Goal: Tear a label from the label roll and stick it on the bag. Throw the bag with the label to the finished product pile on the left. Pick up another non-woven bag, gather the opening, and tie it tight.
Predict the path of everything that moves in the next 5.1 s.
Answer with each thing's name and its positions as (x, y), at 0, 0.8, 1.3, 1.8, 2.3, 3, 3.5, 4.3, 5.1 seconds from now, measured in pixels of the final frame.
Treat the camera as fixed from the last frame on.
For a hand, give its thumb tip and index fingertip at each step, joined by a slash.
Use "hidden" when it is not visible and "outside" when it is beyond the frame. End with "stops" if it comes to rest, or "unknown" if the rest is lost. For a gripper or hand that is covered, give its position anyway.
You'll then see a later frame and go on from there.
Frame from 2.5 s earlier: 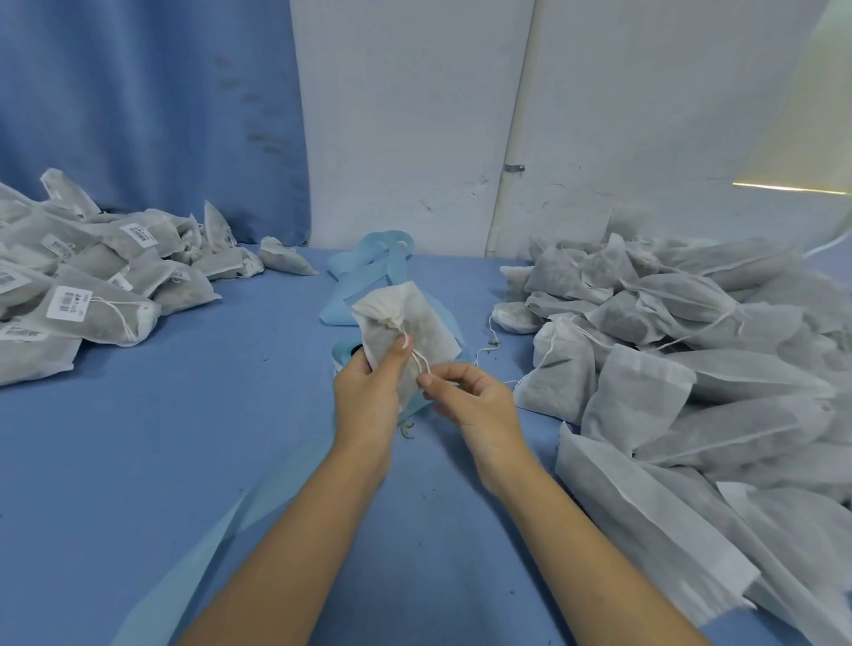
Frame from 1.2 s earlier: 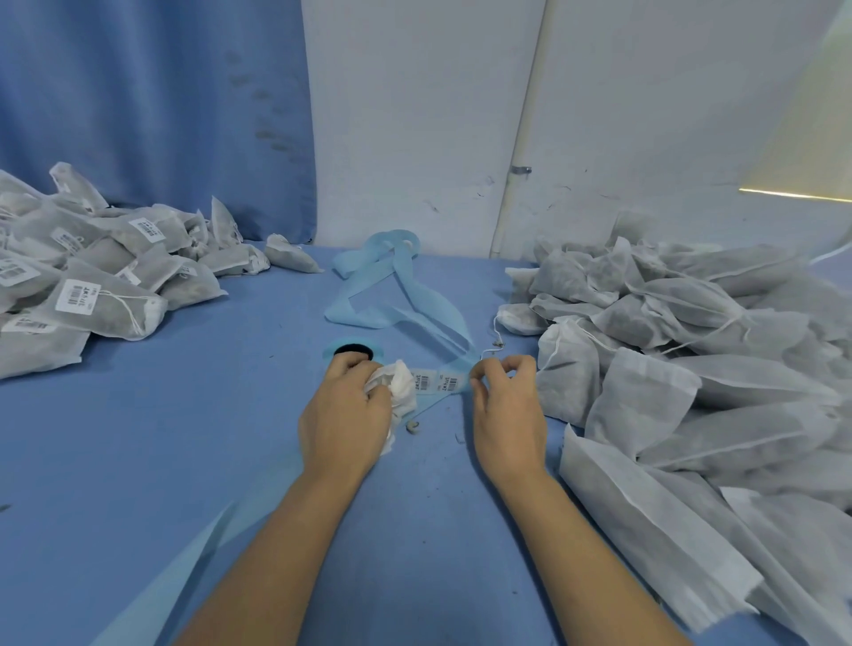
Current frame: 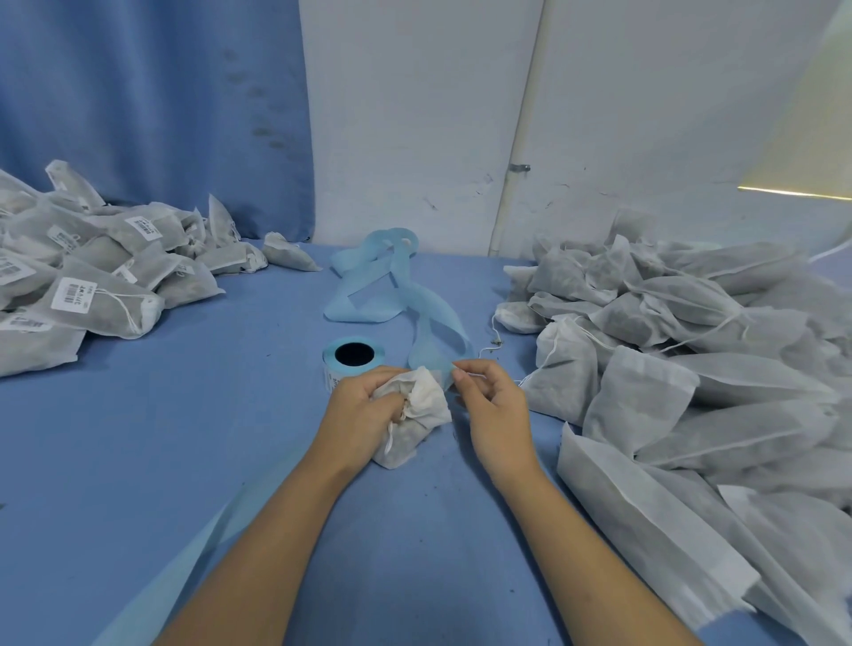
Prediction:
white non-woven drawstring bag: (411, 414) (416, 363) (415, 366) (419, 369) (424, 366) (445, 349) (262, 235) (113, 321) (113, 321)
white non-woven drawstring bag: (563, 372) (563, 372) (563, 372) (563, 372) (563, 372) (563, 372) (563, 372) (581, 369) (517, 310)
white barcode label: (459, 377) (484, 359) (430, 406) (432, 403) (434, 398) (449, 373) (303, 237) (81, 309) (81, 309)
left hand: (399, 403)/(428, 389) (418, 364)/(414, 334) (420, 368)/(421, 343) (422, 358)/(427, 347) (422, 354)/(432, 346) (433, 383)/(442, 377) (328, 295)/(352, 286) (558, 350)/(575, 342) (479, 324)/(498, 305)
right hand: (453, 371)/(450, 371) (500, 366)/(514, 333) (447, 384)/(446, 326) (409, 400)/(437, 331) (405, 401)/(430, 365) (460, 358)/(446, 364) (470, 360)/(447, 367) (503, 368)/(480, 348) (508, 354)/(482, 361)

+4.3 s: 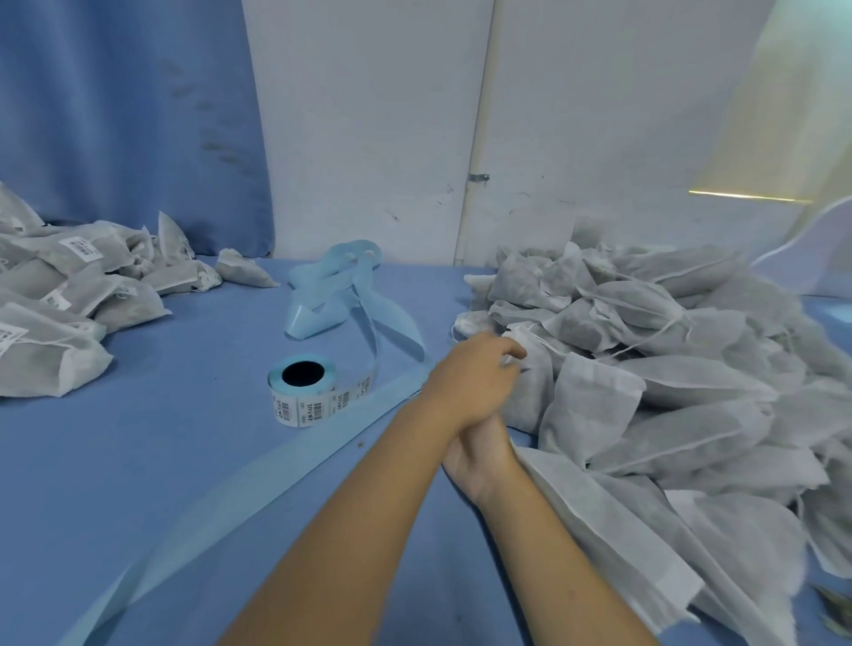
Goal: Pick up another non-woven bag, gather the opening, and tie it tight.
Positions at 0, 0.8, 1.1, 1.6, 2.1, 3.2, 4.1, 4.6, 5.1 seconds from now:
white non-woven drawstring bag: (530, 380) (459, 322) (422, 354) (411, 379) (422, 368) (421, 370) (409, 363) (381, 354) (401, 376)
left hand: (511, 360)/(528, 351) (429, 338)/(449, 317) (395, 399)/(428, 392) (397, 426)/(402, 431) (414, 401)/(429, 413) (404, 413)/(414, 392) (396, 424)/(399, 421) (396, 401)/(401, 399) (410, 407)/(420, 411)
right hand: (458, 380)/(436, 361) (462, 366)/(435, 374) (458, 348)/(419, 382) (417, 389)/(410, 387) (419, 386)/(422, 387) (420, 394)/(411, 394) (427, 409)/(414, 386) (426, 420)/(413, 371) (428, 392)/(413, 376)

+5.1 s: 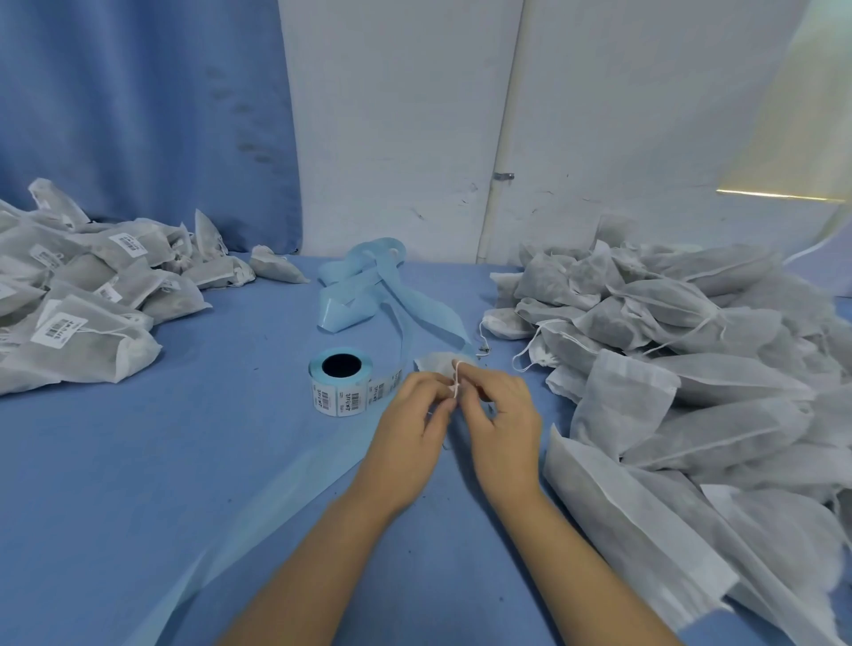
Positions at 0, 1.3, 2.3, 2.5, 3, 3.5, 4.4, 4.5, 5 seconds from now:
white non-woven drawstring bag: (443, 368) (448, 372) (447, 375) (449, 374) (448, 375) (441, 373) (417, 349) (422, 356) (425, 367)
left hand: (446, 399)/(456, 402) (423, 384)/(435, 390) (413, 381)/(424, 388) (415, 380)/(426, 388) (428, 394)/(438, 396) (415, 388)/(426, 392) (401, 356)/(405, 341) (390, 344)/(393, 330) (381, 361)/(395, 333)
right hand: (463, 385)/(449, 368) (429, 399)/(436, 400) (437, 386)/(440, 393) (426, 388)/(425, 401) (455, 382)/(451, 389) (446, 385)/(441, 394) (454, 372)/(469, 374) (443, 373)/(456, 372) (445, 375)/(446, 378)

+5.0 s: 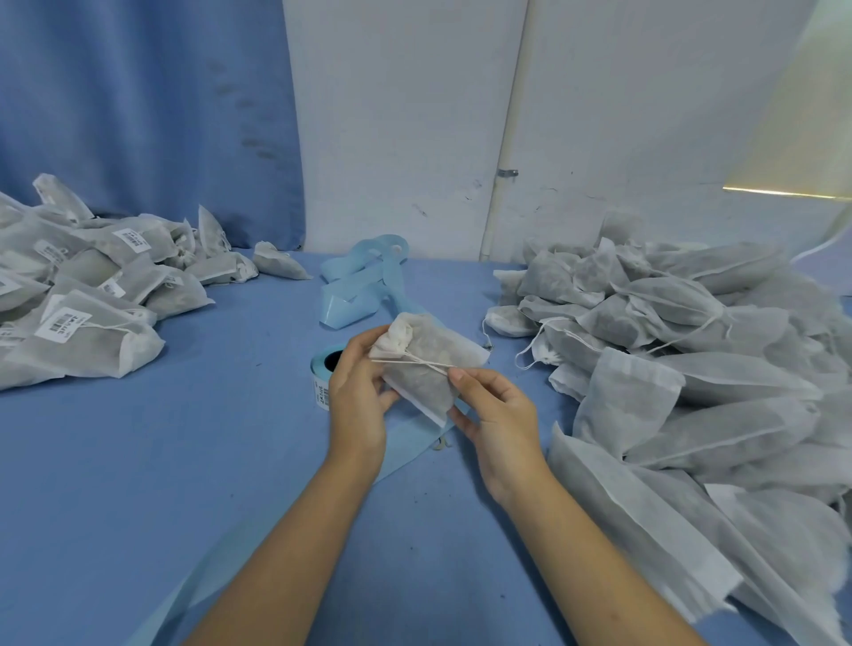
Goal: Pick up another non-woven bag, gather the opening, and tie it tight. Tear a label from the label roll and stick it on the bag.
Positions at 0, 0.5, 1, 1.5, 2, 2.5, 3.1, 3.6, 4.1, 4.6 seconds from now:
white non-woven drawstring bag: (427, 364) (426, 365) (404, 363) (365, 411) (395, 424) (402, 427) (400, 420) (400, 361) (408, 359) (419, 359)
blue label roll with trailing backing strip: (328, 376) (328, 376) (328, 376) (328, 376) (336, 370) (348, 371) (347, 370) (339, 370) stops
white barcode label: hidden hidden hidden hidden hidden hidden (462, 358) (449, 354) (436, 393) (433, 397)
left hand: (383, 358)/(397, 330) (425, 353)/(397, 329) (397, 354)/(396, 340) (340, 398)/(354, 373) (375, 398)/(403, 387) (387, 408)/(420, 389) (378, 405)/(401, 396) (399, 358)/(383, 328) (411, 353)/(398, 316) (419, 360)/(411, 319)
right hand: (448, 372)/(449, 375) (446, 375)/(445, 377) (443, 381)/(452, 382) (419, 389)/(401, 348) (434, 378)/(421, 368) (427, 378)/(422, 359) (478, 359)/(467, 353) (462, 364)/(466, 347) (448, 381)/(438, 379) (443, 390)/(453, 336)

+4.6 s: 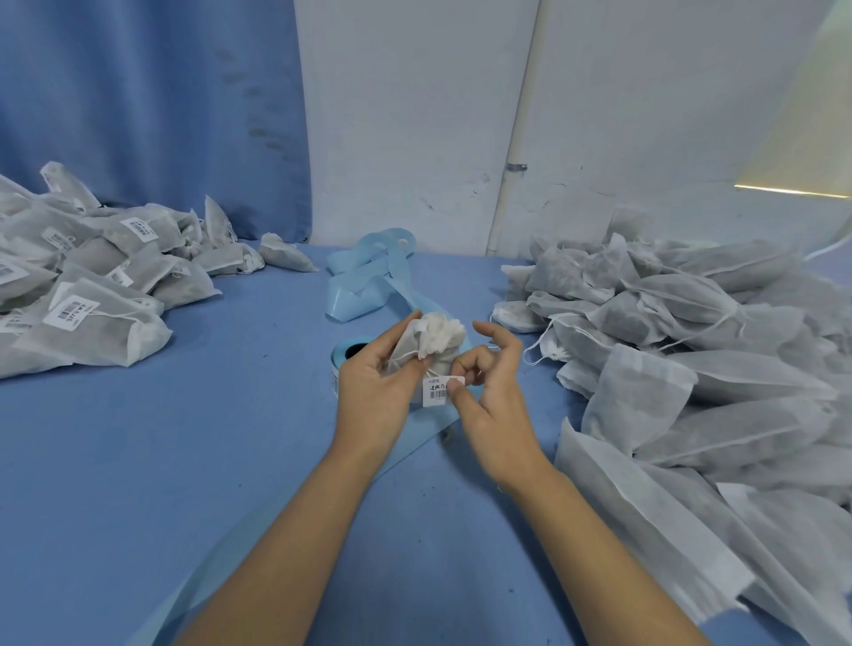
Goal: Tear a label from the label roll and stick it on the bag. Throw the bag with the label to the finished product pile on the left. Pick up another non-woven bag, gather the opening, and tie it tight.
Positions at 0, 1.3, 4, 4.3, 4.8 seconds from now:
white non-woven drawstring bag: (429, 352) (444, 341) (122, 279) stops
white non-woven bag of herbs: (638, 397) (638, 397) (482, 363) (473, 368) (475, 346)
white barcode label: (442, 390) (449, 361) (89, 271) stops
left hand: (428, 354)/(422, 311) (437, 366)/(444, 361) (444, 383)/(459, 380) (402, 372)/(418, 382) (448, 371)/(452, 360)
right hand: (452, 384)/(464, 329) (460, 342)/(448, 360) (501, 348)/(465, 379) (486, 365)/(470, 371) (520, 353)/(491, 358)

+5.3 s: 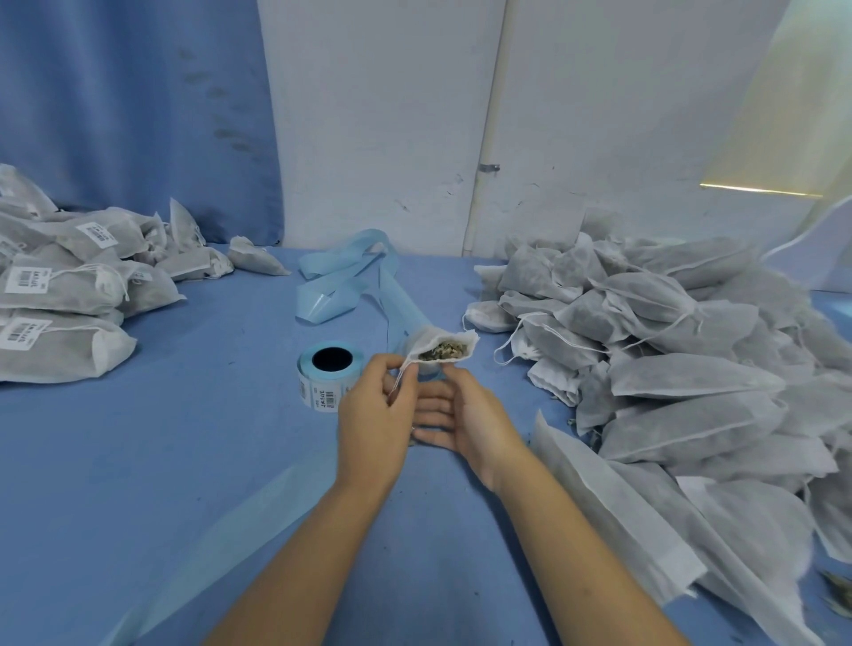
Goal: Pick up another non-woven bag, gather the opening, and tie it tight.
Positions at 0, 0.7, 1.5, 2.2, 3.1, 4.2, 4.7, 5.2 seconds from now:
white non-woven bag of herbs: (439, 348) (431, 354) (446, 362) (453, 352) (439, 350) (444, 348) (426, 342) (414, 343)
left hand: (412, 366)/(415, 374) (408, 367)/(419, 368) (403, 381)/(412, 354) (394, 363)/(390, 347) (427, 380)/(438, 370) (428, 386)/(431, 389) (403, 383)/(403, 389) (425, 372)/(436, 349)
right hand: (434, 366)/(398, 393) (443, 374)/(425, 393) (413, 378)/(405, 380) (465, 363)/(458, 356) (435, 375)/(416, 372) (443, 361)/(437, 360) (446, 368)/(446, 389) (453, 389)/(438, 347)

